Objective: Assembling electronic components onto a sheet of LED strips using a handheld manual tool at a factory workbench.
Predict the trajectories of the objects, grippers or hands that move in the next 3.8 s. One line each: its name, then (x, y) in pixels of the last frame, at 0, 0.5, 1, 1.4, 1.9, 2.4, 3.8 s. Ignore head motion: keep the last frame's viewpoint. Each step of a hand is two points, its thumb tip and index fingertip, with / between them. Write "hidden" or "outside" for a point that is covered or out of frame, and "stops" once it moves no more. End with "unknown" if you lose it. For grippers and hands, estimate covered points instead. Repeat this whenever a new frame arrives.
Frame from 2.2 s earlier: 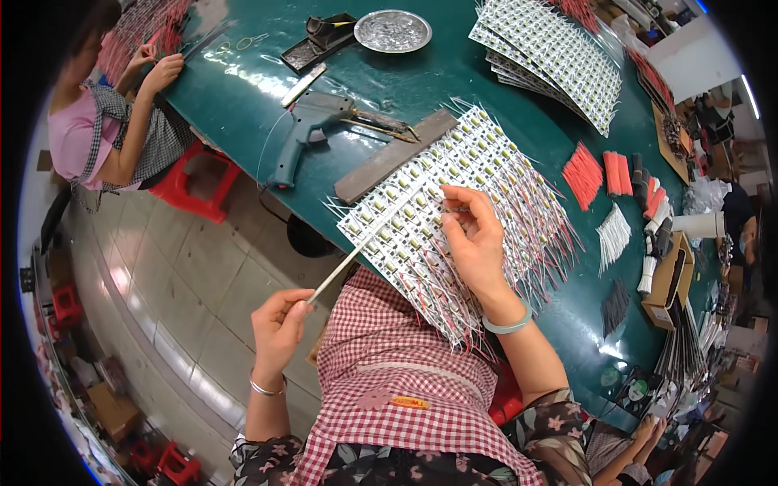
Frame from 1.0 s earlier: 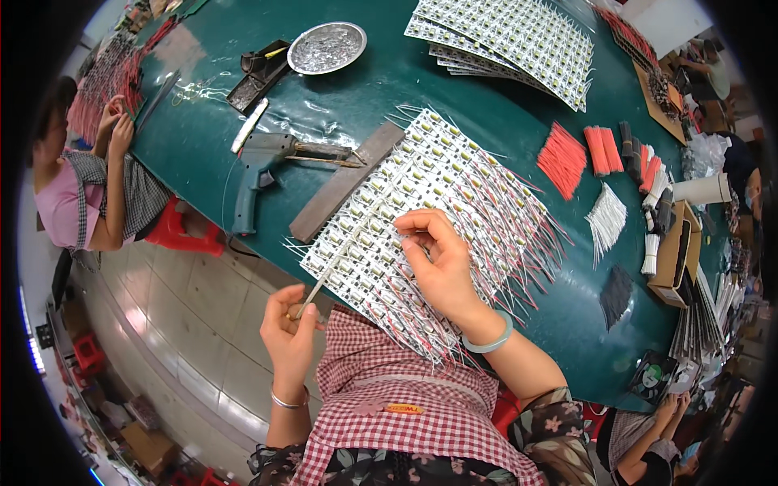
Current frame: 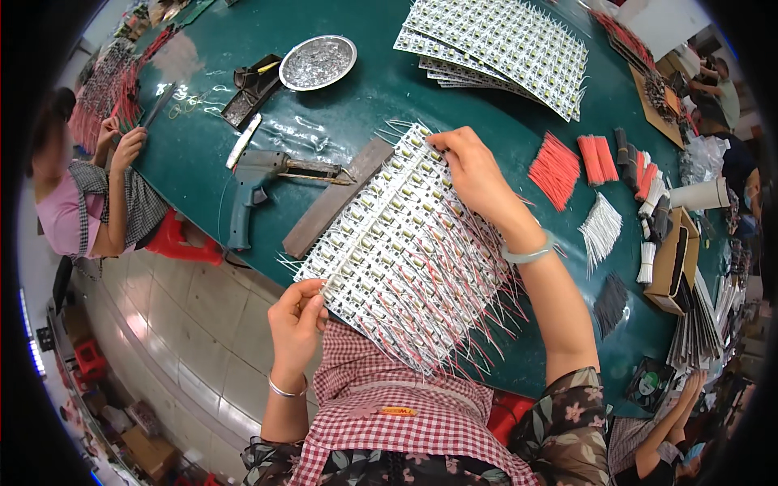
long thin pale stick: (371, 219) (371, 217) (370, 216) (372, 213) (376, 212) (391, 220) (398, 228)
left hand: (318, 297)/(321, 283) (316, 296)/(319, 284) (314, 293)/(319, 283) (315, 295)/(317, 283) (313, 292)/(316, 277) (332, 311)/(337, 296) (336, 320)/(355, 285)
right hand: (449, 154)/(432, 143) (443, 151)/(430, 145) (444, 153)/(430, 146) (441, 153)/(431, 144) (443, 146)/(436, 144) (446, 153)/(442, 150) (445, 172)/(451, 158)

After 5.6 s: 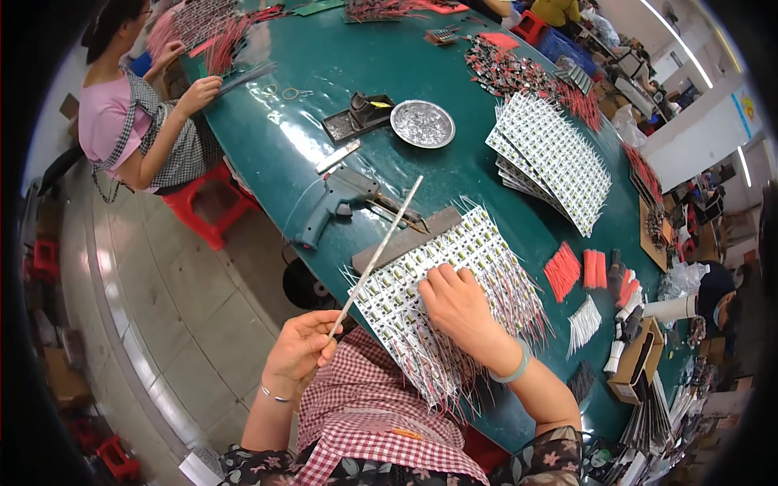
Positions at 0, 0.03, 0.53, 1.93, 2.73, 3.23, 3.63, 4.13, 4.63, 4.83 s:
long thin pale stick: (377, 254) (377, 252) (374, 257) (369, 254) (415, 281) (429, 290) (430, 293) (424, 269) (425, 258) (426, 260)
left hand: (325, 339)/(339, 314) (326, 339)/(339, 313) (322, 341)/(336, 314) (331, 347)/(345, 337) (346, 343)/(360, 318) (349, 347)/(378, 320) (343, 360)/(379, 328) (350, 337)/(371, 314) (359, 319)/(378, 294) (360, 321)/(379, 296)
right hand: (434, 298)/(435, 295) (434, 298)/(435, 295) (443, 313)/(439, 306) (437, 319)/(432, 310) (443, 326)/(432, 309) (460, 291)/(448, 275) (460, 306)/(448, 280) (510, 248)/(508, 234) (486, 227)/(490, 223) (488, 224)/(490, 224)

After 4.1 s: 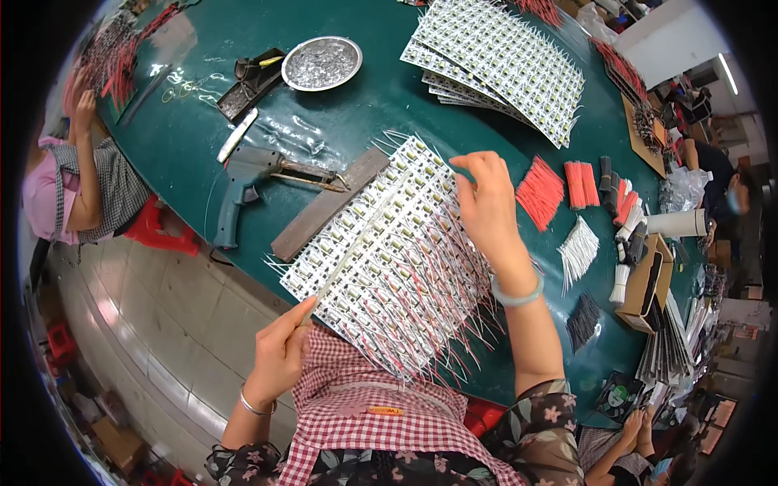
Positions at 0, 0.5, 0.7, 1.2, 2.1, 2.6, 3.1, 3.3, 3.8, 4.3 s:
long thin pale stick: (362, 230) (359, 217) (362, 219) (365, 219) (374, 219) (374, 217) (371, 208) (370, 185) (323, 105) (361, 114)
left hand: (301, 328)/(314, 298) (304, 307)/(314, 275) (306, 308)/(317, 277) (309, 307)/(319, 277) (321, 305)/(327, 272) (325, 307)/(333, 276) (311, 305)/(322, 274) (301, 291)/(311, 258) (222, 200)/(243, 165) (263, 131)/(289, 116)
right hand: (461, 180)/(454, 164) (430, 159)/(436, 152) (433, 155)/(436, 153) (441, 154)/(442, 155) (438, 155)/(439, 154) (461, 171)/(463, 166) (472, 188)/(466, 170) (455, 199)/(447, 176) (453, 222)/(448, 190) (458, 216)/(452, 181)

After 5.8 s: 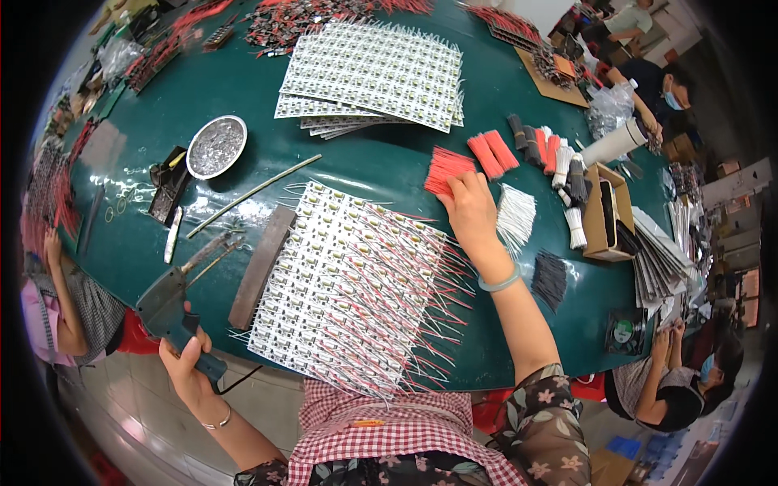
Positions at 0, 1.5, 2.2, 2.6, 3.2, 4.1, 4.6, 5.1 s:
dark teal soldering gun: (167, 304) (194, 296) (207, 276) (213, 277) (277, 274) (306, 268) (291, 268) (278, 281)
small bunch of red wires: (451, 183) (411, 184) (407, 192) (417, 172) (355, 206) stops
left hand: (196, 339)/(181, 308) (220, 323)/(211, 284) (235, 305)/(226, 267) (242, 302)/(231, 268) (296, 286)/(284, 270) (313, 277)/(300, 275) (304, 276)/(294, 266) (297, 288)/(286, 278)
right hand: (445, 197)/(449, 186) (425, 193)/(417, 185) (413, 200)/(412, 195) (425, 182)/(413, 174) (372, 216)/(357, 201) (367, 217)/(356, 200) (367, 218)/(356, 200) (368, 223)/(355, 204)

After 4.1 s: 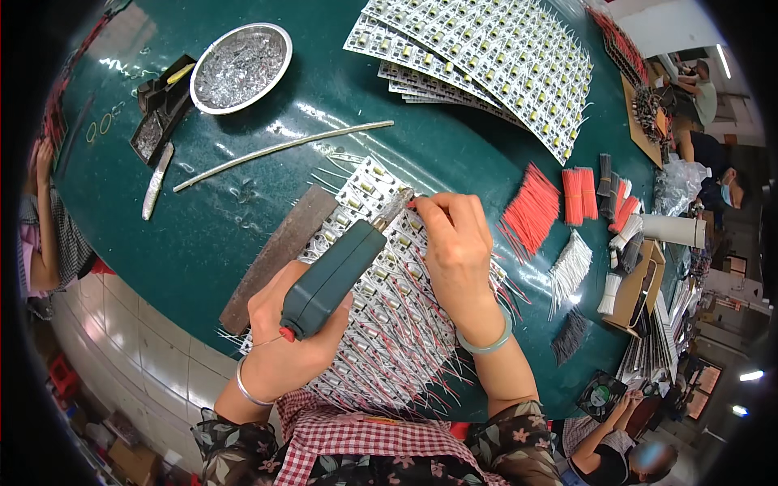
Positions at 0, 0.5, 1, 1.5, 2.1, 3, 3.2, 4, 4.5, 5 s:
dark teal soldering gun: (334, 276) (316, 275) (295, 291) (310, 298) (321, 296) (292, 312) (295, 315) (292, 317) (279, 325) (287, 331)
small bunch of red wires: (415, 205) (414, 204) (413, 212) (404, 218) (405, 218) (394, 232) (392, 232) (391, 233) (386, 246) (381, 249)
left hand: (345, 298)/(329, 292) (336, 299)/(323, 282) (323, 315)/(309, 297) (327, 320)/(314, 301) (330, 317)/(314, 308) (312, 335)/(299, 309) (315, 336)/(301, 313) (314, 336)/(300, 318) (303, 343)/(289, 319) (305, 350)/(293, 331)
right hand: (428, 223)/(423, 200) (428, 225)/(423, 200) (428, 233)/(422, 208) (425, 243)/(411, 216) (420, 240)/(411, 214) (415, 253)/(403, 228) (413, 252)/(399, 231) (407, 255)/(399, 230) (407, 266)/(396, 240) (398, 271)/(389, 246)

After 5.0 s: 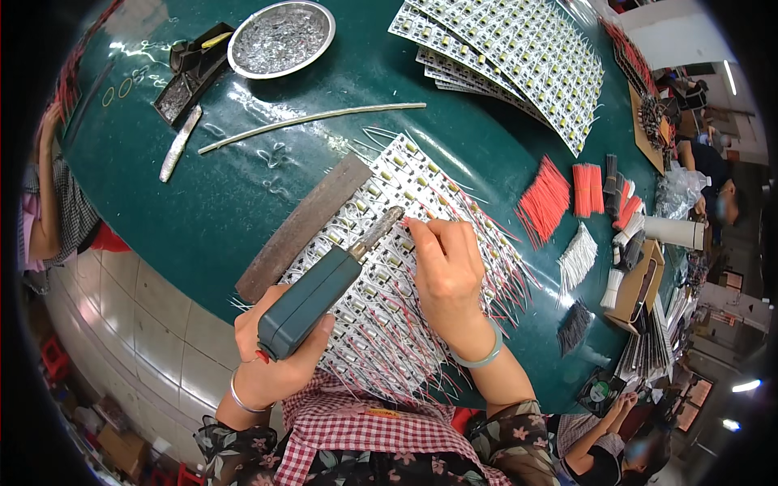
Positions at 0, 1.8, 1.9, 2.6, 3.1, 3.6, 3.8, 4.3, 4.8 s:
dark teal soldering gun: (310, 300) (296, 307) (296, 309) (305, 313) (294, 317) (287, 322) (287, 325) (290, 329) (296, 328)
small bunch of red wires: (407, 224) (402, 234) (400, 235) (396, 236) (396, 237) (391, 246) (387, 251) stops
left hand: (327, 321)/(317, 300) (318, 325)/(304, 299) (317, 327)/(303, 301) (318, 332)/(305, 315) (315, 333)/(299, 320) (307, 339)/(296, 318) (306, 342)/(294, 321) (305, 344)/(290, 325) (308, 345)/(294, 332)
right hand: (421, 247)/(416, 220) (416, 254)/(414, 228) (412, 259)/(410, 234) (410, 258)/(406, 234) (412, 258)/(407, 234) (408, 269)/(403, 245) (404, 272)/(397, 247) stops

